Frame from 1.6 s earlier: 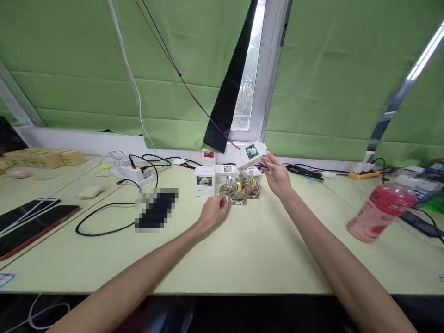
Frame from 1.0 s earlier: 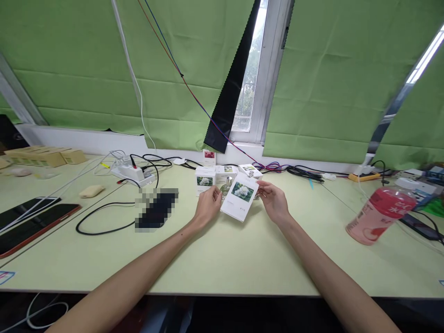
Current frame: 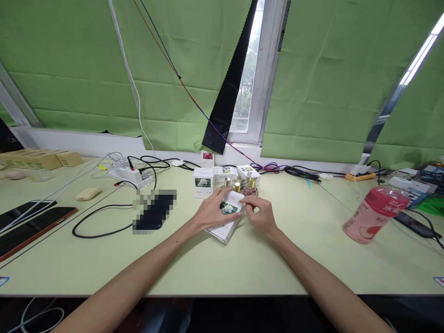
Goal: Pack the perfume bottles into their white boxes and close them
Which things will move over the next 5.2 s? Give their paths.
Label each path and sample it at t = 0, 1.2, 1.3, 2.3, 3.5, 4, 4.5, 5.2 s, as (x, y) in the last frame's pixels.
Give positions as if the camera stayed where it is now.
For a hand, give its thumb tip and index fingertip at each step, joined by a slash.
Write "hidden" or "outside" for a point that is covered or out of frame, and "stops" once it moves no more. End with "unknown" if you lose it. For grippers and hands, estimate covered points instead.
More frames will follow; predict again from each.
round glass perfume bottle with silver cap: hidden hidden hidden (250, 185) (255, 187) (258, 192) (260, 197) (259, 198)
left hand: (239, 213)/(234, 188) (234, 227)/(239, 211) (234, 227)/(239, 210) (234, 228)/(241, 209) (236, 229)/(240, 210) (238, 228)/(241, 209) stops
right hand: (247, 205)/(238, 204) (256, 199)/(251, 191) (254, 199)/(249, 191) (254, 185)/(244, 175) (254, 183)/(252, 179) (258, 188)/(257, 183) (258, 195)/(259, 188) (257, 199)/(259, 189)

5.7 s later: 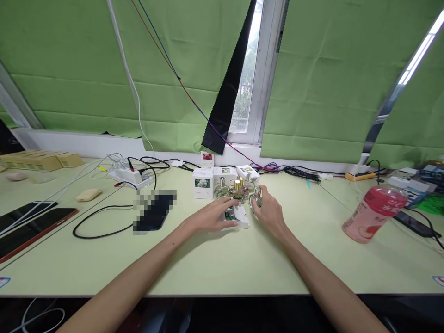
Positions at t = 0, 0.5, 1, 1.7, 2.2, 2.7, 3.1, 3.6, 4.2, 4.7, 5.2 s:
round glass perfume bottle with silver cap: (256, 199) (254, 202) (252, 204) (251, 206) (249, 206) stops
right hand: (255, 200)/(257, 188) (256, 197)/(260, 189) (255, 195)/(262, 192) (251, 196)/(259, 195) (249, 197)/(258, 196) (248, 198)/(257, 197) (246, 200)/(256, 198) (243, 200)/(253, 200) (244, 197)/(253, 201) (250, 194)/(248, 202) (249, 195)/(249, 205)

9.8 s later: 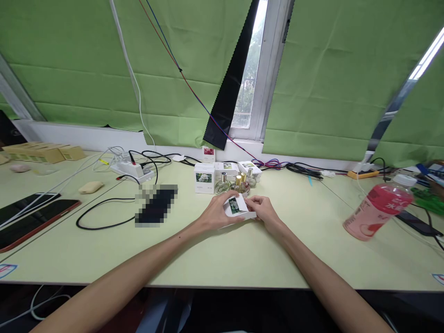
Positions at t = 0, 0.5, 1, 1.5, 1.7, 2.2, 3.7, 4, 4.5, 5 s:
left hand: (244, 218)/(240, 197) (244, 218)/(240, 197) (244, 218)/(240, 197) (244, 217)/(239, 196) (245, 215)/(238, 195) (244, 207)/(233, 190) (242, 208)/(231, 189) (239, 206)/(232, 191) (236, 202)/(229, 191) (237, 202)/(228, 188)
right hand: (241, 197)/(246, 206) (241, 199)/(244, 207) (240, 199)/(242, 206) (247, 193)/(250, 199) (254, 185)/(252, 193) (239, 200)/(250, 183) (245, 199)/(253, 182) stops

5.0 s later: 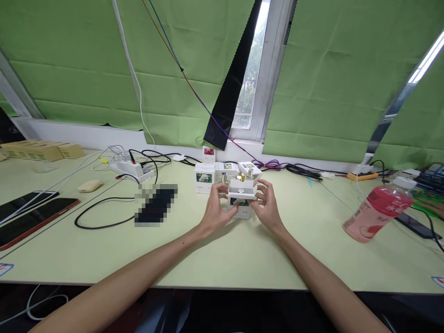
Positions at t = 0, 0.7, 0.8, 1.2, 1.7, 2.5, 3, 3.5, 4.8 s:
right hand: (248, 198)/(256, 182) (250, 198)/(256, 186) (250, 198)/(256, 186) (249, 199)/(253, 186) (248, 199)/(249, 188) (248, 201)/(246, 191) (248, 201)/(247, 192) (246, 200)/(246, 192) (247, 201)/(250, 188)

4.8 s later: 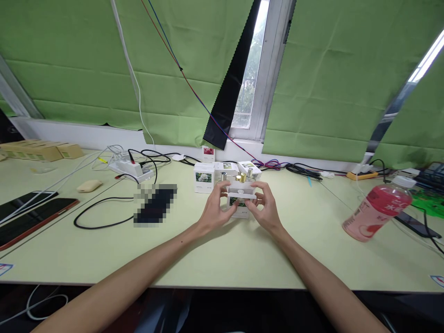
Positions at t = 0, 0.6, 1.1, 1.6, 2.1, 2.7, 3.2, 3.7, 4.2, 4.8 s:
left hand: (238, 201)/(233, 185) (236, 200)/(236, 186) (235, 200)/(236, 192) (236, 202)/(238, 194) (238, 204)/(238, 197) (239, 202)/(239, 195) (228, 188)/(234, 193) (226, 195)/(235, 191) (229, 199)/(236, 195) (227, 201)/(236, 197)
right hand: (246, 201)/(250, 188) (248, 200)/(255, 189) (248, 200)/(250, 193) (248, 200)/(249, 195) (245, 204)/(248, 195) (246, 203)/(248, 196) (244, 204)/(243, 198) stops

